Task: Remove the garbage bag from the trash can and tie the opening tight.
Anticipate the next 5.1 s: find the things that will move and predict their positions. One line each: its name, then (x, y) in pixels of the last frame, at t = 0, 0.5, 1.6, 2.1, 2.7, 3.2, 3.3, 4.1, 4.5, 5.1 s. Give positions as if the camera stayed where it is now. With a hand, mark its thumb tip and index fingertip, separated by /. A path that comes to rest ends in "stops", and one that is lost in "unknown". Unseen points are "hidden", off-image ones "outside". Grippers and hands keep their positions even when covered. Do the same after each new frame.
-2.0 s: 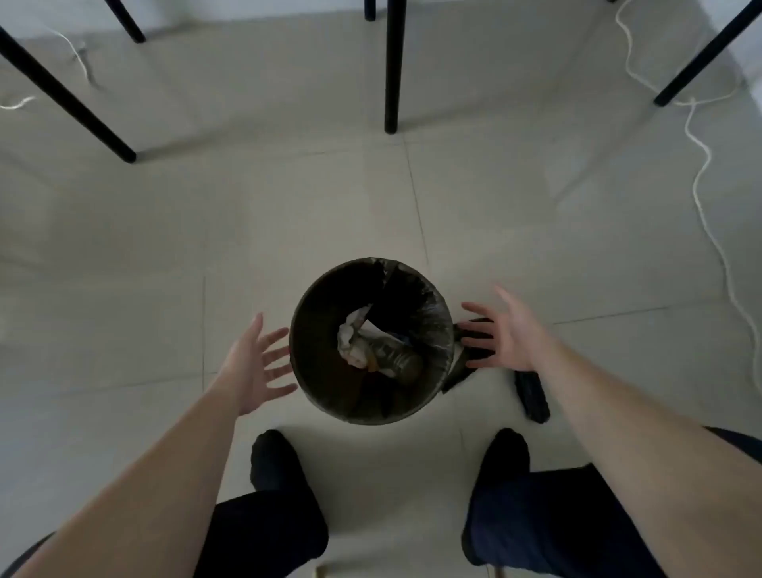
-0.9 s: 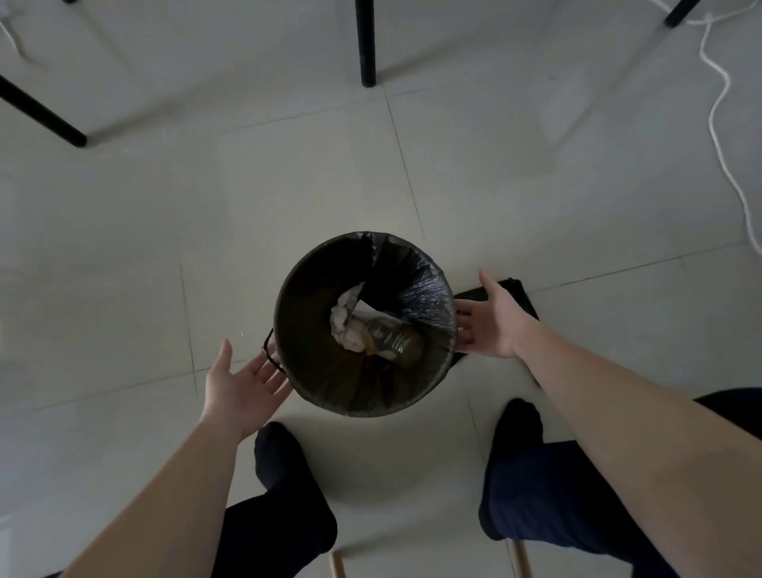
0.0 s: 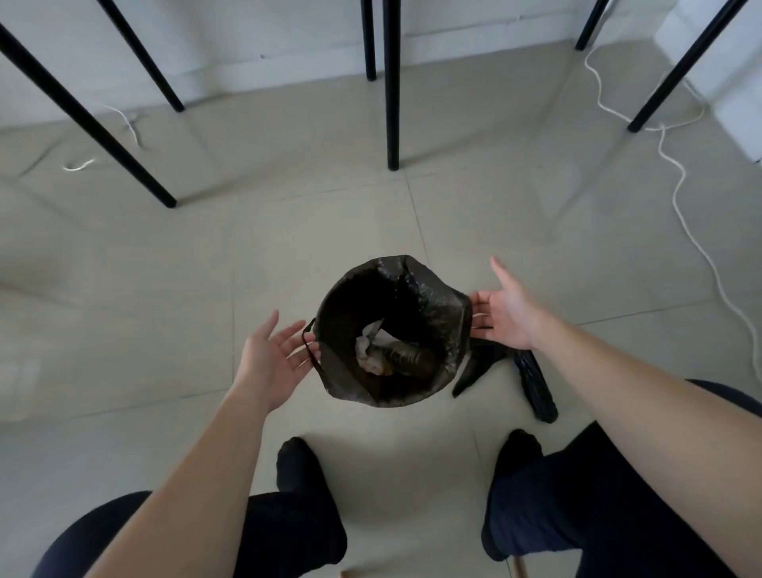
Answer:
black garbage bag with trash: (392, 333) (401, 334) (393, 348) (390, 361) (377, 312) (372, 307) (380, 305) (391, 292) (401, 286) (397, 329)
left hand: (283, 312)/(309, 327) (295, 323)/(314, 336) (282, 295)/(297, 307) (271, 300)/(288, 314) (265, 273)/(285, 282) (294, 248)/(298, 259) (300, 241)/(305, 252) (346, 226)/(331, 236) (342, 228)/(350, 188) (375, 262)/(387, 211)
right hand: (489, 258)/(467, 307) (492, 259)/(462, 302) (474, 281)/(463, 329) (452, 288)/(450, 347) (520, 187)/(457, 252) (479, 207)/(445, 221) (486, 198)/(450, 211) (459, 208)/(457, 207) (463, 193)/(434, 150) (425, 230)/(423, 231)

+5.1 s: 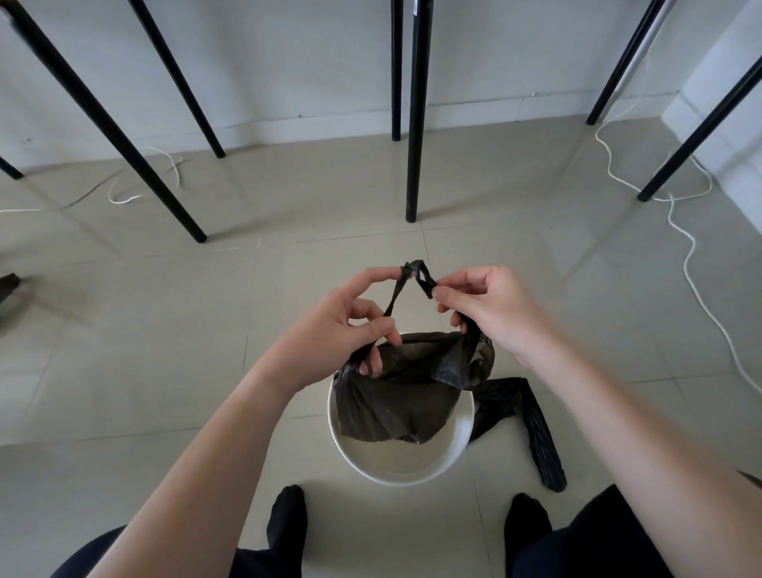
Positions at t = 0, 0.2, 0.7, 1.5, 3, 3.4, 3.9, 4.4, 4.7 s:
black garbage bag with trash: (405, 386) (405, 397) (396, 389) (398, 360) (398, 345) (387, 347) (396, 349) (394, 349) (398, 357)
left hand: (388, 320)/(402, 274) (395, 329)/(392, 294) (392, 333)/(366, 310) (374, 304)/(367, 282) (304, 305)/(303, 312) (255, 326)/(259, 332) (267, 321)/(269, 330) (259, 323)/(262, 330) (272, 325)/(274, 335)
right hand: (436, 293)/(434, 293) (421, 299)/(419, 300) (400, 306)/(408, 321) (415, 303)/(409, 297) (471, 288)/(486, 301) (512, 304)/(529, 317) (516, 311)/(532, 322) (512, 312)/(529, 324) (523, 324)/(540, 335)

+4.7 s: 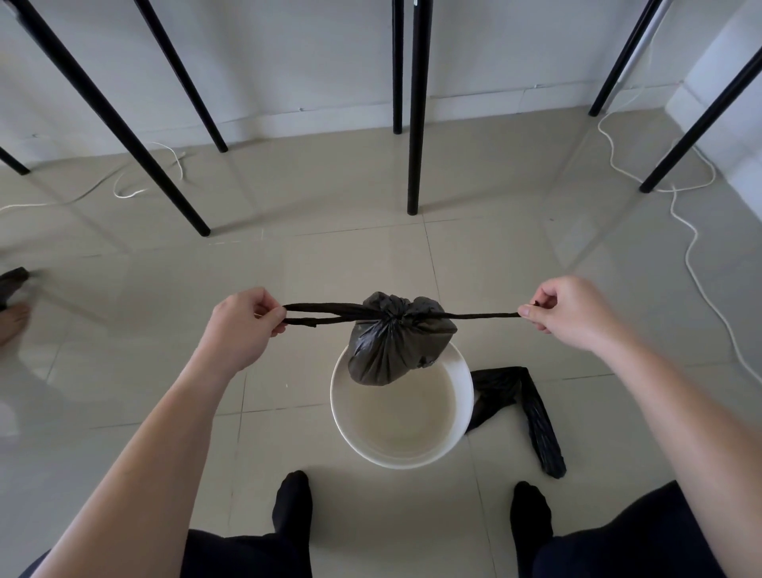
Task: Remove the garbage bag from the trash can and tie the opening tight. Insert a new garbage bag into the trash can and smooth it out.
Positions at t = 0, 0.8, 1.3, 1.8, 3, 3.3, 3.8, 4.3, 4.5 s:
black garbage bag with trash: (398, 338) (374, 387) (401, 367) (535, 311) (548, 362) (531, 372) stops
empty black garbage bag: (520, 386) (520, 386) (520, 386) (520, 386) (520, 386) (520, 386) (520, 386) (492, 374) (491, 381)
left hand: (276, 311)/(278, 320) (318, 304)/(316, 311) (301, 289)/(316, 307) (351, 374)/(331, 365) (328, 383)/(339, 375) (323, 387)/(330, 375) (321, 382)/(328, 370) stops
right hand: (521, 309)/(538, 320) (344, 381)/(372, 347) (402, 339)/(408, 335) (550, 285)/(567, 292) (555, 350)/(582, 324) (509, 354)/(516, 349) (468, 405)/(467, 369) (479, 411)/(468, 387) (477, 403)/(468, 404)

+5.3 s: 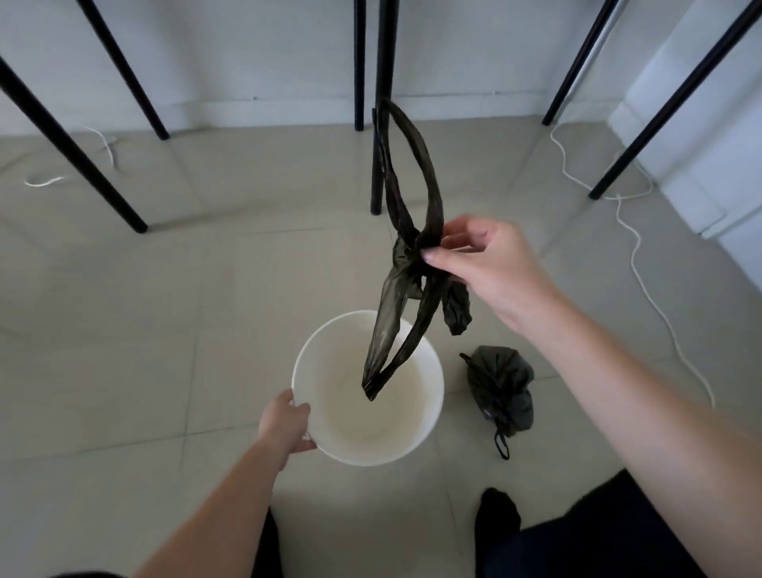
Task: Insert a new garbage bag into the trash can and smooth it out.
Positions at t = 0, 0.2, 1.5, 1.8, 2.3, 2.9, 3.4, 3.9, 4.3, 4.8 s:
empty black garbage bag: (417, 265) (370, 299) (378, 365) (375, 364) (362, 328) (361, 333) (363, 326) (352, 329) (370, 344) (338, 355)
left hand: (305, 413)/(308, 397) (302, 414)/(305, 408) (349, 342)/(336, 303) (364, 350)/(367, 336) (282, 309)/(282, 293) (339, 339)/(346, 299) (304, 317)/(303, 320) (284, 316)/(287, 323) (328, 306)/(322, 326) (292, 337)/(277, 348)
right hand: (424, 259)/(428, 247) (380, 299)/(376, 279) (379, 369)/(375, 349) (381, 371)/(372, 343) (434, 325)/(417, 326) (404, 316)/(384, 312) (450, 315)/(430, 314) (452, 313)/(442, 299) (426, 313)/(439, 275) (430, 314)/(431, 317)

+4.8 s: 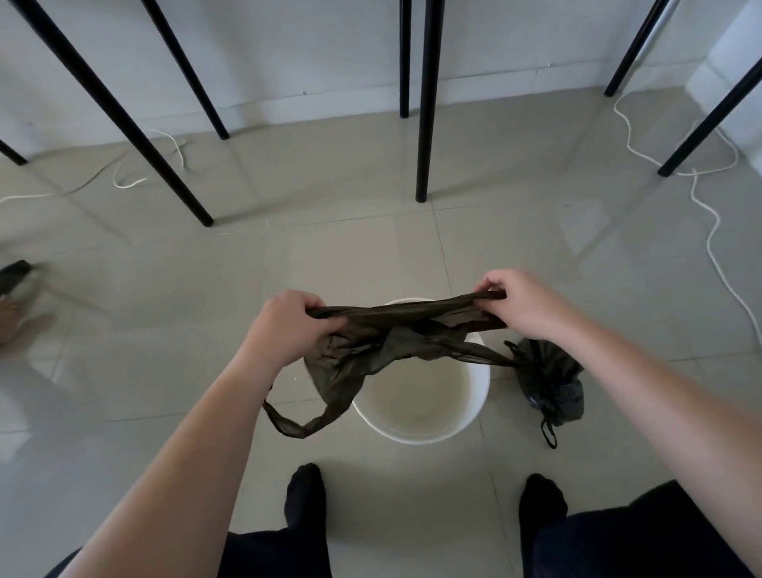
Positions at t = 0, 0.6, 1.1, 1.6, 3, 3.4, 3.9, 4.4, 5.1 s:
empty black garbage bag: (387, 336) (410, 329) (398, 331) (405, 355) (427, 360) (416, 375) (400, 347) (408, 348) (415, 324)
left hand: (344, 320)/(331, 329) (355, 308)/(352, 317) (337, 310)/(337, 316) (353, 321)/(355, 324) (399, 342)/(401, 340) (402, 330)/(402, 330) (381, 313)/(380, 314) (376, 323)/(374, 323) (363, 305)/(375, 299)
right hand: (474, 301)/(475, 303) (485, 356)/(476, 338) (477, 296)/(480, 298) (448, 347)/(449, 321) (482, 320)/(469, 315) (444, 331)/(447, 323) (435, 316)/(438, 319) (456, 313)/(455, 315) (478, 294)/(476, 268)

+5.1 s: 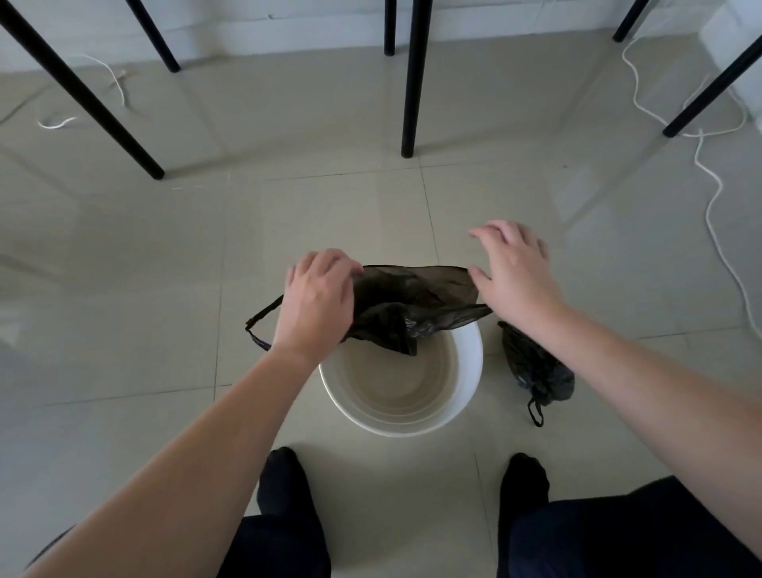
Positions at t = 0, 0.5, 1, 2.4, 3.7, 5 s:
empty black garbage bag: (402, 304) (377, 318) (399, 313) (399, 322) (408, 371) (407, 372)
left hand: (339, 282)/(355, 274) (369, 350)/(351, 283) (385, 348)/(365, 275) (375, 358)/(347, 296) (346, 457)/(353, 442) (386, 470)/(394, 440)
right hand: (476, 270)/(476, 239) (448, 304)/(458, 298) (500, 286)/(494, 282) (449, 311)/(458, 299) (500, 433)/(501, 442) (470, 456)/(448, 432)

